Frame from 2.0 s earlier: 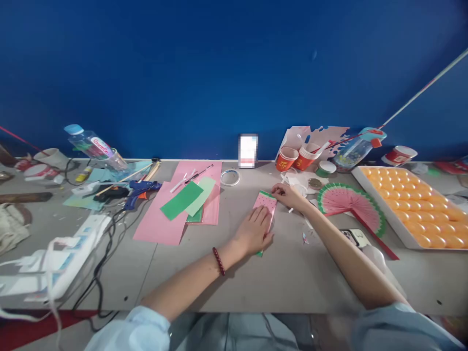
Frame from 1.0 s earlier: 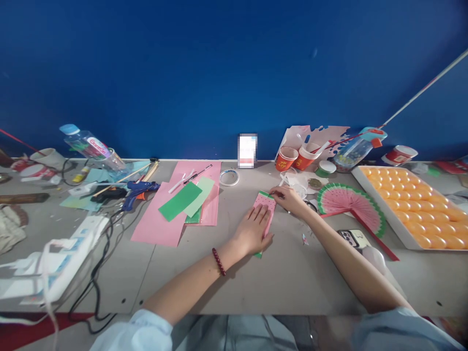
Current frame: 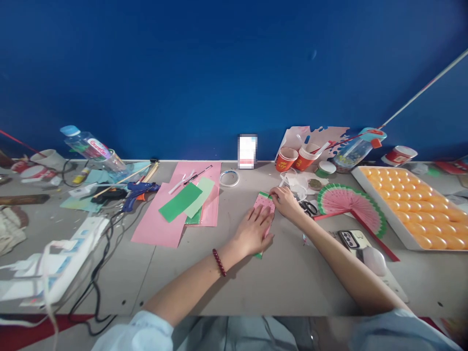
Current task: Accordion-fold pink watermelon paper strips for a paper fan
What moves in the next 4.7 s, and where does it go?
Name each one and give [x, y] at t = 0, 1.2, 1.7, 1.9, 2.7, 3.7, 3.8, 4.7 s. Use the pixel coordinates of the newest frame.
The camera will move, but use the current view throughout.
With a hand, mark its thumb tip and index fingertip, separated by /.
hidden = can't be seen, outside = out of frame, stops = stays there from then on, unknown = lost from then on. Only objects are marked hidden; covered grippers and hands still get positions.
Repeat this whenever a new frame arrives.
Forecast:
left hand: [274, 235]/[274, 214] [273, 235]/[273, 214] [273, 235]/[274, 214] [273, 235]/[274, 214] [269, 223]/[275, 216] [283, 224]/[278, 204] [283, 225]/[278, 204] [275, 241]/[276, 220]

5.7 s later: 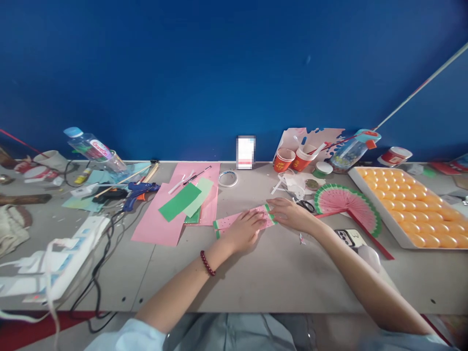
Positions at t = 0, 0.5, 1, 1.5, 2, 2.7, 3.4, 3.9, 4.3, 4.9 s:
pink watermelon paper strip with green ends: [245, 221] [247, 227] [247, 227] [247, 227] [247, 228] [247, 227] [248, 228] [248, 230] [253, 227] [256, 206]
left hand: [256, 230]/[269, 222] [267, 243]/[277, 232] [271, 254]/[280, 236] [269, 256]/[281, 239] [268, 256]/[281, 239] [270, 254]/[279, 234] [243, 232]/[253, 215] [232, 218]/[236, 219] [229, 215]/[232, 203] [243, 233]/[252, 215]
right hand: [276, 216]/[268, 216] [278, 230]/[278, 230] [279, 226]/[278, 230] [280, 227]/[279, 230] [280, 232]/[277, 227] [282, 237]/[274, 224] [279, 234]/[270, 222] [273, 221]/[267, 219] [277, 213]/[275, 215] [276, 215]/[275, 207]

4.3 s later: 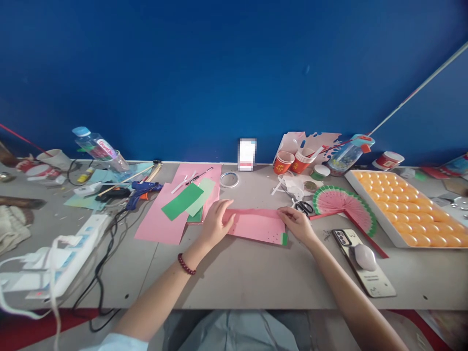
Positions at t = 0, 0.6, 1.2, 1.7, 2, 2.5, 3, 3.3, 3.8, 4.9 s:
pink watermelon paper strip with green ends: [254, 225] [257, 205] [250, 211] [250, 210] [253, 210] [256, 214] [260, 210] [257, 213] [252, 209] [251, 210]
left hand: [231, 214]/[235, 202] [245, 231]/[254, 214] [246, 237]/[256, 231] [246, 236]/[255, 233] [247, 235]/[251, 235] [228, 217]/[238, 216] [246, 236]/[247, 223] [244, 229]/[249, 227] [233, 222]/[238, 225] [233, 223]/[237, 224]
right hand: [278, 212]/[276, 214] [277, 214]/[276, 206] [271, 228]/[261, 226] [272, 225]/[260, 224] [269, 226]/[262, 227] [257, 239]/[248, 235] [269, 222]/[264, 221] [266, 226]/[260, 226] [274, 221]/[267, 220] [277, 221]/[274, 222]

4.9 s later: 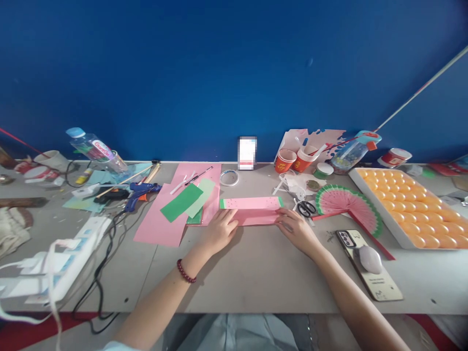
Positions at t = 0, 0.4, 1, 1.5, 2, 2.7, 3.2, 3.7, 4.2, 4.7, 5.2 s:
left hand: [234, 225]/[237, 226] [234, 222]/[238, 219] [233, 226]/[238, 213] [242, 236]/[245, 224] [235, 227]/[243, 227] [239, 226]/[241, 227] [243, 233]/[249, 234] [266, 236]/[266, 232] [267, 225]/[273, 226] [267, 228]/[268, 228] [269, 222]/[270, 223]
right hand: [279, 222]/[275, 223] [278, 230]/[276, 231] [280, 230]/[270, 209] [275, 229]/[270, 212] [274, 227]/[270, 224] [278, 226]/[270, 224] [280, 229]/[273, 231] [280, 226]/[278, 229] [284, 221]/[280, 221] [284, 222]/[281, 220] [279, 223]/[277, 219]

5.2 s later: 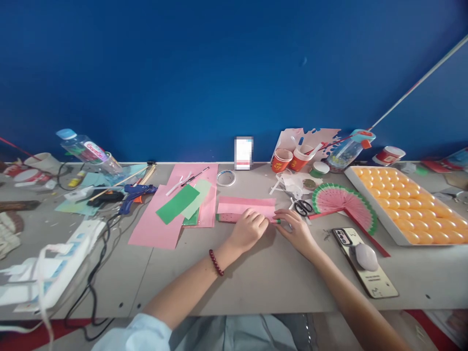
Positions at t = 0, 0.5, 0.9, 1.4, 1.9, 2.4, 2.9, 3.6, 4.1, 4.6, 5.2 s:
pink watermelon paper strip with green ends: [246, 209] [261, 207] [264, 248] [253, 265] [253, 276] [253, 277] [252, 275] [251, 275] [251, 274] [253, 273] [252, 270]
left hand: [266, 222]/[266, 223] [267, 210]/[269, 210] [261, 216]/[269, 209] [243, 210]/[248, 218] [249, 225]/[248, 230] [245, 222]/[244, 230] [245, 219]/[231, 229] [246, 223]/[243, 232] [245, 223]/[244, 229] [244, 222]/[243, 227] [245, 217]/[238, 226]
right hand: [276, 223]/[274, 219] [278, 226]/[268, 216] [260, 213]/[252, 212] [250, 219]/[255, 221] [248, 225]/[255, 227] [249, 222]/[253, 227] [250, 223]/[255, 227] [252, 224]/[255, 229] [250, 223]/[253, 229] [249, 222]/[253, 228] [253, 222]/[257, 226]

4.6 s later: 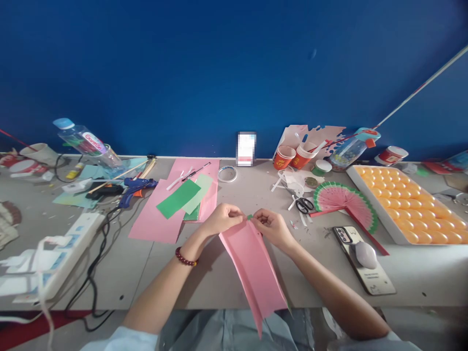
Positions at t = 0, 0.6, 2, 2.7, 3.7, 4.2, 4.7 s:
pink watermelon paper strip with green ends: [254, 268] [254, 265] [257, 269] [257, 270] [255, 261] [256, 263] [255, 259]

